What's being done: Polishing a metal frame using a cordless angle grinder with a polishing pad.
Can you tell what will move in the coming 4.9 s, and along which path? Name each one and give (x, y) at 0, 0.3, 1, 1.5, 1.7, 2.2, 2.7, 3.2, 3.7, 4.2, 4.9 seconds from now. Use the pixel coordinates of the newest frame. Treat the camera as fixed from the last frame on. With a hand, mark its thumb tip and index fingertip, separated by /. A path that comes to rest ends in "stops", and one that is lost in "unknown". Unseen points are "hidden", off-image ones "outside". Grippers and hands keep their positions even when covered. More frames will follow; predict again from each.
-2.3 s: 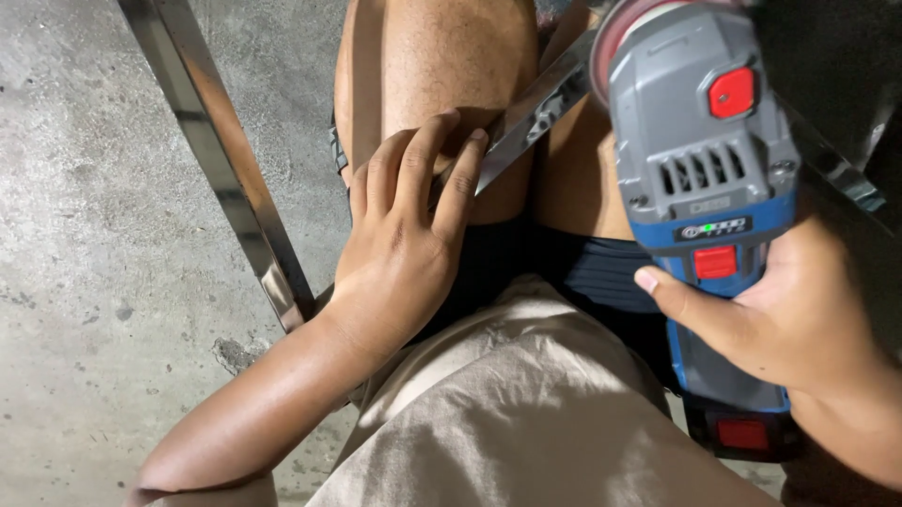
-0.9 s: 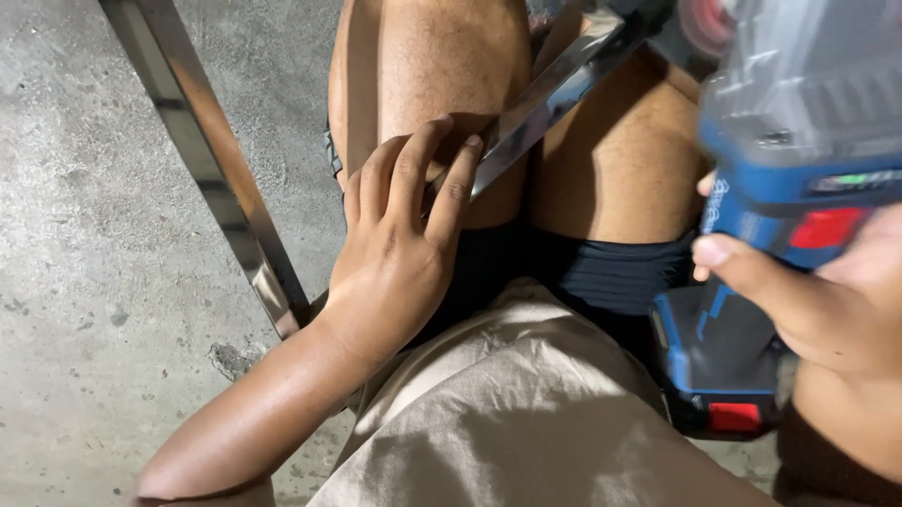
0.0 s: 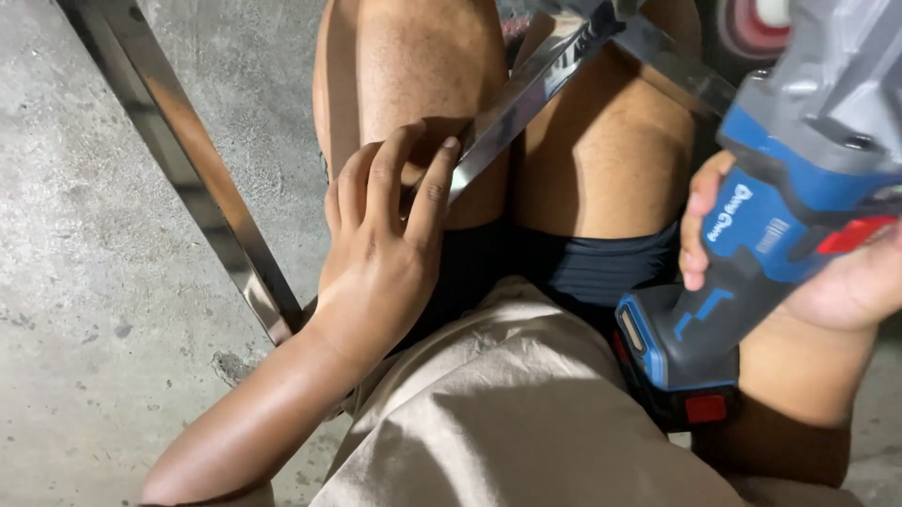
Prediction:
blue and grey cordless angle grinder: (796, 190) (753, 184) (703, 205) (711, 195) (695, 212) (699, 207) (733, 186) (703, 207) (678, 233) (687, 221) (684, 229)
shiny steel frame with cross brace: (592, 28) (580, 43) (567, 55) (572, 49) (558, 66) (565, 64) (579, 49) (560, 68) (531, 103) (552, 79) (542, 89)
right hand: outside/(738, 149) (834, 198)/(720, 125) (750, 214)/(689, 174) (756, 203)/(691, 162) (741, 221)/(675, 179) (741, 221)/(678, 177) (779, 199)/(727, 140) (748, 224)/(700, 156) (721, 241)/(659, 182) (727, 233)/(669, 185) (726, 241)/(667, 188)

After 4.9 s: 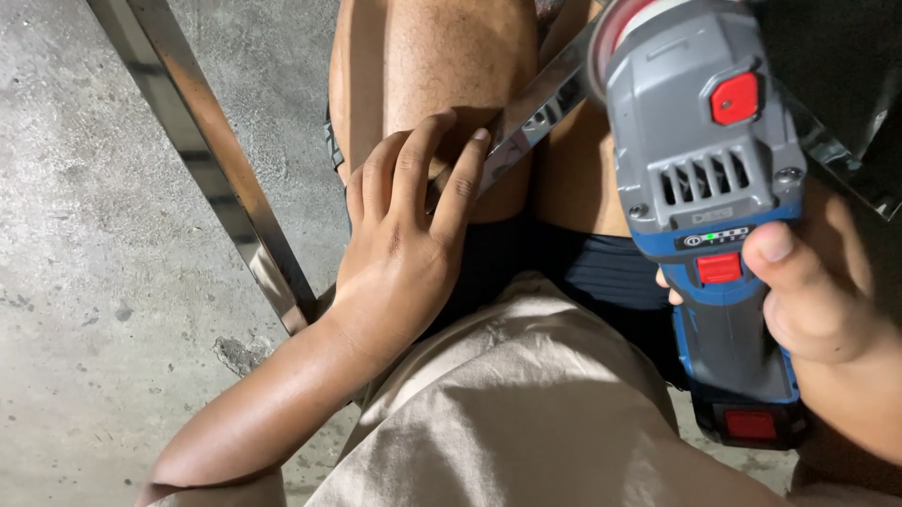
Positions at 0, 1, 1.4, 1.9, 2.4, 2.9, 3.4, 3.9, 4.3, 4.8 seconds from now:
blue and grey cordless angle grinder: (713, 225) (742, 201) (722, 216) (706, 224) (738, 201) (772, 182) (750, 203) (743, 205) (783, 174) (749, 192)
shiny steel frame with cross brace: (569, 75) (599, 48) (565, 83) (562, 85) (596, 55) (609, 40) (601, 51) (598, 54) (614, 33) (601, 45)
right hand: (760, 239)/(696, 182) (792, 207)/(734, 146) (770, 232)/(705, 169) (749, 236)/(684, 179) (784, 211)/(727, 148) (826, 185)/(765, 124) (800, 207)/(734, 156) (787, 214)/(733, 158) (842, 168)/(777, 105) (795, 197)/(748, 127)

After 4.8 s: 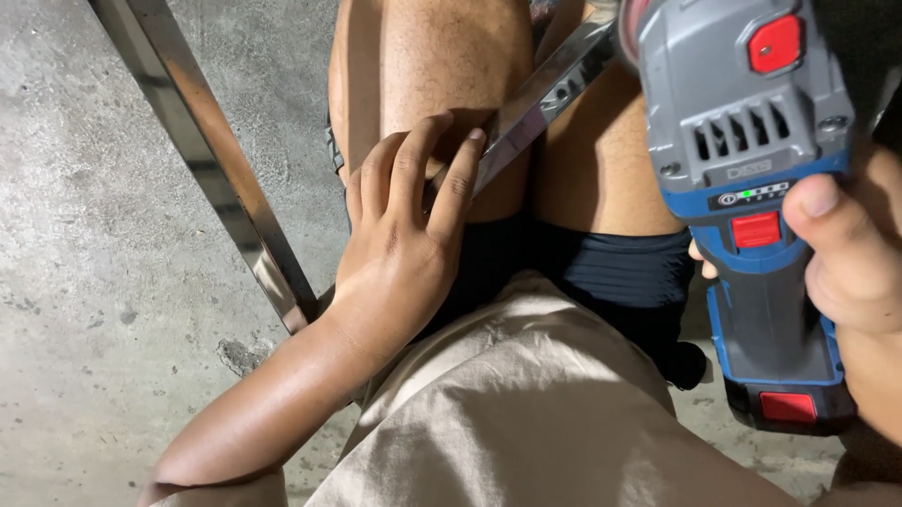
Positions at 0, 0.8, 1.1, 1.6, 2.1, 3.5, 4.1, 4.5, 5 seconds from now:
blue and grey cordless angle grinder: (747, 190) (755, 185) (839, 208) (857, 187) (849, 165) (727, 184) (729, 193) (728, 187) (734, 185)
shiny steel frame with cross brace: (596, 45) (598, 43) (644, 5) (634, 7) (628, 5) (602, 18) (600, 16) (603, 14) (609, 14)
right hand: (794, 194)/(745, 125) (801, 194)/(746, 123) (880, 211)/(765, 190) outside outside/(809, 108) (782, 193)/(699, 161) (789, 193)/(705, 174) (783, 189)/(704, 174) (782, 189)/(737, 128)

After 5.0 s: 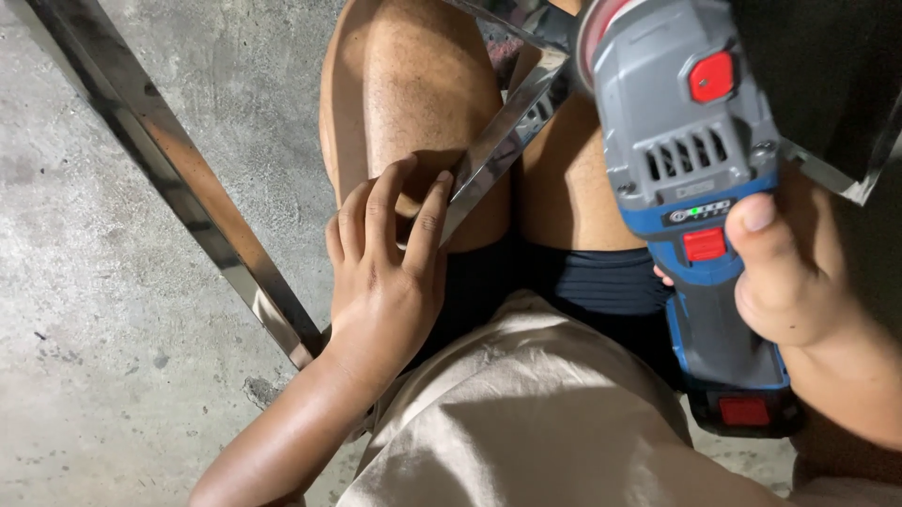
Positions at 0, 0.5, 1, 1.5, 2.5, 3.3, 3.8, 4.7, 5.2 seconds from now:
blue and grey cordless angle grinder: (696, 203) (711, 192) (707, 196) (682, 218) (707, 191) (687, 209) (701, 201) (825, 197) (851, 226)
shiny steel frame with cross brace: (560, 54) (573, 49) (563, 52) (548, 68) (577, 53) (550, 65) (564, 59) (587, 43) (572, 50)
left hand: (439, 229)/(440, 172) (441, 232)/(442, 175) (437, 233)/(438, 174) (435, 234)/(440, 170) (442, 230)/(438, 171) (440, 229)/(438, 171) (437, 231)/(438, 172) (438, 232)/(440, 170) (417, 242)/(426, 176)
right hand: (740, 205)/(695, 148) (755, 185)/(695, 168) (757, 190)/(694, 162) (723, 222)/(674, 160) (748, 192)/(703, 138) (727, 210)/(675, 175) (740, 196)/(685, 168) (883, 255)/(769, 175) outside/(852, 116)

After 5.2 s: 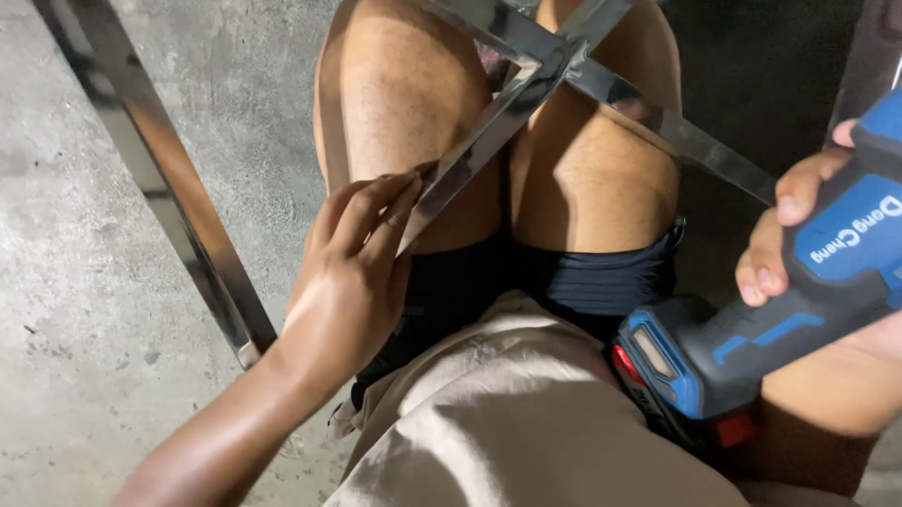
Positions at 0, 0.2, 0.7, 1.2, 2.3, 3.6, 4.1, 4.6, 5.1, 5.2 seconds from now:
blue and grey cordless angle grinder: (839, 239) (844, 245) (819, 217) (761, 219) (729, 212) (724, 193) (732, 189) (720, 201) stops
shiny steel frame with cross brace: (561, 59) (552, 79) (555, 87) (553, 91) (549, 98) (551, 102) (557, 97) (544, 114) stops
left hand: (408, 242)/(417, 178) (395, 260)/(409, 187) (395, 281)/(389, 206) (371, 298)/(339, 269) (442, 299)/(391, 217) stops
right hand: (901, 231)/(842, 130) (888, 246)/(825, 158) outside/(786, 175) (817, 286)/(694, 182) (688, 281)/(697, 243) (684, 265)/(690, 202) (687, 257)/(693, 190) (679, 274)/(681, 225) stops

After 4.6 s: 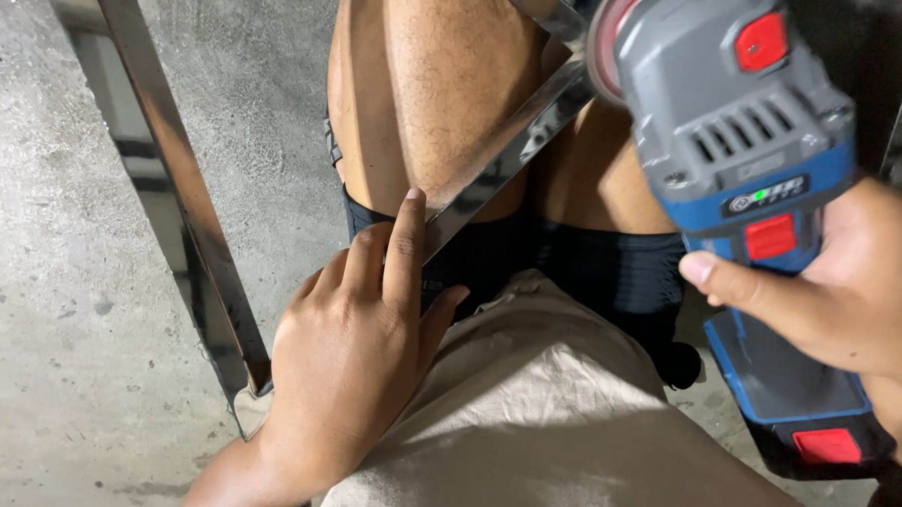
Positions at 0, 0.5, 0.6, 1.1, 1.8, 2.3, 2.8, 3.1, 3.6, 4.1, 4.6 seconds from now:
blue and grey cordless angle grinder: (758, 190) (751, 201) (755, 196) (745, 196) (743, 203) (743, 209) (767, 197) (741, 216) (739, 207) (734, 198) (721, 226)
shiny steel frame with cross brace: (576, 77) (574, 81) (575, 79) (576, 75) (575, 82) (582, 69) (612, 54) (585, 69) (572, 82) (575, 73) (563, 85)
right hand: (702, 267)/(710, 214) (702, 274)/(713, 221) (701, 270)/(707, 215) (700, 274)/(717, 198) (700, 284)/(716, 201) (702, 285)/(718, 208) (716, 270)/(741, 192) (696, 289)/(706, 234) (701, 289)/(707, 220) (697, 279)/(702, 205) (687, 302)/(697, 232)

